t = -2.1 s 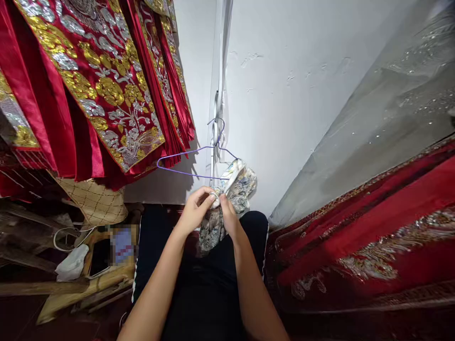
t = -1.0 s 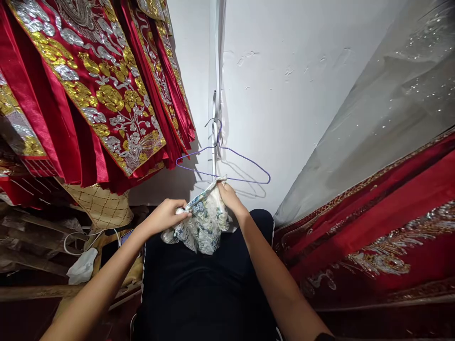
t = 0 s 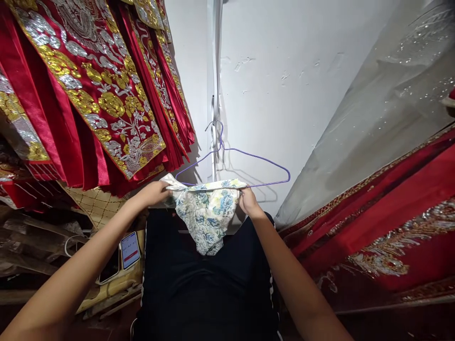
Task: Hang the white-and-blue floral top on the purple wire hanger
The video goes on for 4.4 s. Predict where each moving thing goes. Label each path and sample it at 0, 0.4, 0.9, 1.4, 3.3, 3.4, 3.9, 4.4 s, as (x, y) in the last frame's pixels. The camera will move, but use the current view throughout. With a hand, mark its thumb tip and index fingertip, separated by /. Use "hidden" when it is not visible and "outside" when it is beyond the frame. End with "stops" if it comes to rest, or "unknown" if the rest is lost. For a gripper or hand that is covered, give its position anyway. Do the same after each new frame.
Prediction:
white-and-blue floral top: (206, 210) (212, 211) (209, 214) (215, 204) (216, 200) (218, 200) (226, 191) (213, 222)
purple wire hanger: (229, 166) (229, 166) (230, 165) (225, 163) (217, 162) (219, 161) (228, 147) (184, 175)
left hand: (173, 193)/(171, 194) (180, 193)/(176, 195) (189, 172)/(195, 163) (185, 167)/(189, 166) (171, 167)/(172, 173) (171, 166)/(172, 170) (191, 159)/(196, 158) (194, 170)/(202, 173)
right hand: (235, 182)/(228, 183) (238, 183)/(230, 183) (234, 186)/(229, 186) (261, 182)/(280, 162) (278, 175)/(258, 178) (278, 173)/(264, 176) (294, 167)/(287, 169) (222, 278)/(220, 261)

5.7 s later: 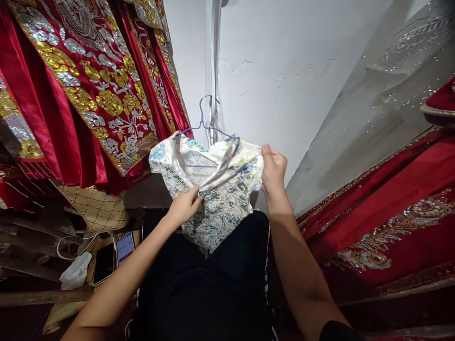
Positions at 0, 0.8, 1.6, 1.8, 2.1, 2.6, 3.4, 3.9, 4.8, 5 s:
white-and-blue floral top: (212, 189) (212, 197) (211, 198) (211, 197) (211, 198) (211, 199) (212, 202) (212, 202) (215, 202) (215, 200)
purple wire hanger: (205, 146) (210, 166) stops
left hand: (203, 199)/(204, 195) (212, 219)/(211, 220) (210, 218)/(212, 218) (210, 218)/(211, 213) (206, 211)/(195, 207) (215, 164)/(198, 158) (214, 182)/(209, 174) (215, 176)/(212, 170) (213, 198)/(213, 192) (205, 203)/(205, 198)
right hand: (267, 146)/(261, 156) (216, 220)/(215, 218) (210, 222)/(212, 225) (210, 222)/(214, 227) (205, 221)/(208, 225) (209, 216)/(214, 220) (219, 181)/(224, 186) (215, 173)/(224, 181) (229, 154)/(234, 167) (251, 155)/(256, 169)

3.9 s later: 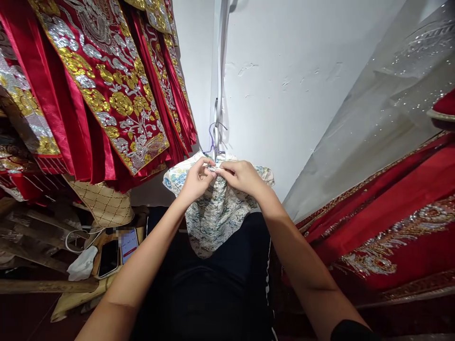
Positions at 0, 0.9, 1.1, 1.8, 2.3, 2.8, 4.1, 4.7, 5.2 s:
white-and-blue floral top: (215, 201) (218, 201) (218, 199) (219, 198) (198, 215) (206, 230) (222, 205) (205, 215) (208, 213)
purple wire hanger: (215, 161) (215, 161) (215, 161) (215, 161) (215, 161) (215, 161) (215, 161) (215, 161) (229, 166)
left hand: (219, 175)/(216, 169) (216, 198)/(216, 191) (208, 202)/(208, 197) (202, 179)/(198, 185) (173, 187)/(167, 197) (213, 217)/(207, 226) (200, 211)/(191, 220) (179, 202)/(173, 209) (178, 183)/(182, 180)
right hand: (219, 172)/(227, 180) (233, 154)/(238, 167) (255, 156)/(259, 169) unknown

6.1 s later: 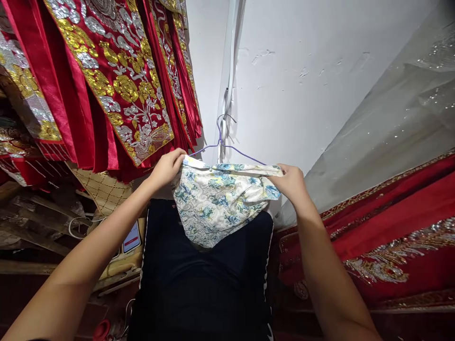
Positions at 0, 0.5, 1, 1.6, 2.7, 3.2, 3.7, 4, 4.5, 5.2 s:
white-and-blue floral top: (219, 199) (221, 192) (224, 194) (204, 233) (215, 185) (232, 204) (222, 183) (224, 188) (220, 197) (205, 192)
purple wire hanger: (225, 159) (222, 156) (226, 158) (185, 184) (216, 144) (241, 172) (239, 136) (238, 143) (230, 163) (226, 161)
left hand: (185, 157)/(187, 159) (193, 152)/(196, 152) (181, 163)/(176, 172) (194, 156)/(198, 166) (166, 180)/(183, 178) (207, 201)/(206, 192) (193, 182)/(191, 173) (197, 188)/(194, 181) (205, 208)/(201, 196) (203, 213)/(200, 202)
right hand: (266, 175)/(270, 176) (270, 154)/(251, 166) (290, 161)/(266, 161) (244, 187)/(221, 191) (272, 140)/(267, 146) (300, 178)/(294, 180) (301, 154)/(290, 156) (299, 153)/(289, 155) (285, 170)/(277, 171) (216, 205)/(222, 221)

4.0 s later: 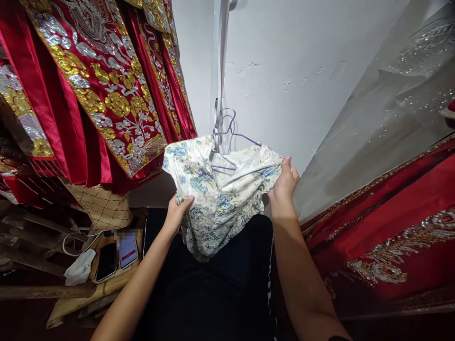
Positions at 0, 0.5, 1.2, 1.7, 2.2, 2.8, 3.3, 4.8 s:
white-and-blue floral top: (219, 193) (215, 203) (201, 199) (200, 201) (219, 196) (216, 199) (214, 198) (229, 206)
purple wire hanger: (229, 150) (222, 169) (218, 167) stops
left hand: (192, 195)/(190, 188) (201, 215)/(197, 202) (199, 220)/(197, 209) (190, 218)/(171, 206) (211, 220)/(214, 221) (212, 196)/(212, 186) (216, 177)/(216, 179) (228, 202)/(232, 205)
right hand: (289, 156)/(280, 158) (277, 172)/(270, 174) (212, 211)/(219, 227) (217, 214)/(218, 224) (215, 209)/(213, 217) (225, 168)/(222, 175) (220, 178)/(218, 186) (236, 195)/(220, 202)

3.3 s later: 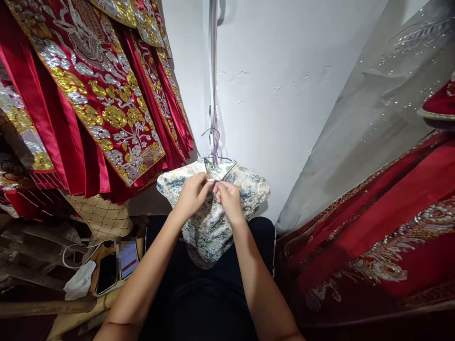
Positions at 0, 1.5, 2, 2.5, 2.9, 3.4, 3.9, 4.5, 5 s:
white-and-blue floral top: (212, 204) (227, 210) (226, 216) (225, 241) (217, 222) (201, 223) (204, 222) (224, 208) (218, 208)
purple wire hanger: (214, 167) (214, 167) (214, 167) (214, 167) (214, 167) (214, 167) (221, 175) (216, 169) (214, 171)
left hand: (213, 182)/(213, 184) (225, 206)/(230, 209) (233, 217)/(238, 221) (229, 209)/(234, 224) (197, 223)/(191, 231) (167, 203)/(164, 210) (179, 178)/(186, 170) (176, 167)/(178, 166) (178, 170)/(177, 168)
right hand: (217, 184)/(215, 192) (233, 199)/(219, 207) unknown

